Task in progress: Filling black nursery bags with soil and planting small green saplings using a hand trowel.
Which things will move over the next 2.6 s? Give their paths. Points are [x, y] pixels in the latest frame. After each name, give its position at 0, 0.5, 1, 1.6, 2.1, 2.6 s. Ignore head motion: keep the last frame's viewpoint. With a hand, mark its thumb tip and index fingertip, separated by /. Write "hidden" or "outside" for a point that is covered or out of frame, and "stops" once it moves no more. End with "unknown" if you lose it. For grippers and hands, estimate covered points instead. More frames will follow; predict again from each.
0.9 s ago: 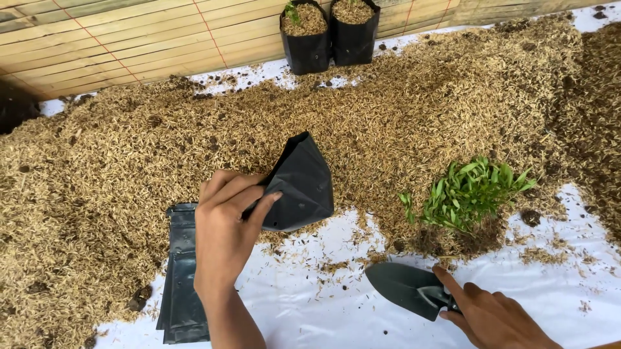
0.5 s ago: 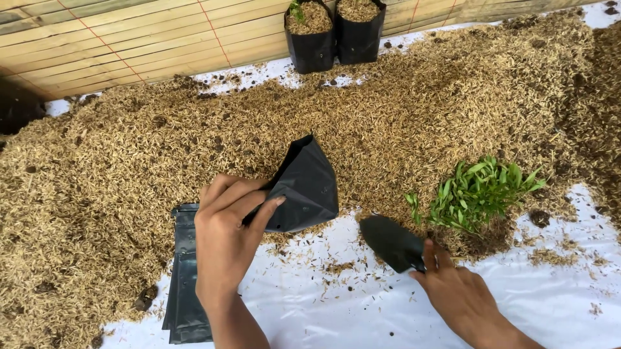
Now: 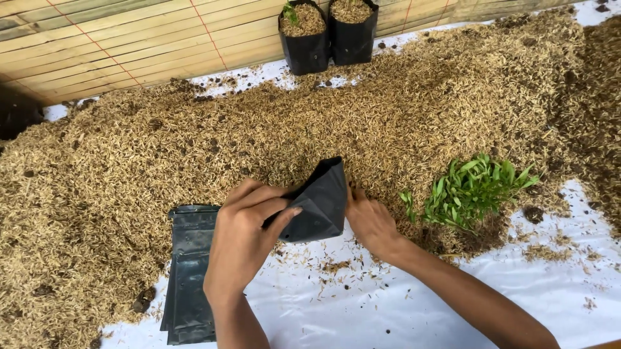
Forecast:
open black nursery bag: [315, 206] [345, 221] [343, 218] [341, 220] [325, 224] [320, 231]
black hand trowel: [387, 213] [373, 171] [397, 181] [369, 190] [419, 226] [415, 255]
left hand: [298, 216]/[293, 205] [330, 224]/[330, 217] [318, 228]/[318, 188] [298, 207]/[312, 185] [267, 212]/[283, 199] [264, 213]/[279, 201]
right hand: [362, 211]/[339, 167] [396, 181]/[396, 166] [426, 190]/[422, 171] [421, 189]/[400, 174] [466, 247]/[447, 219] [469, 298]/[444, 265]

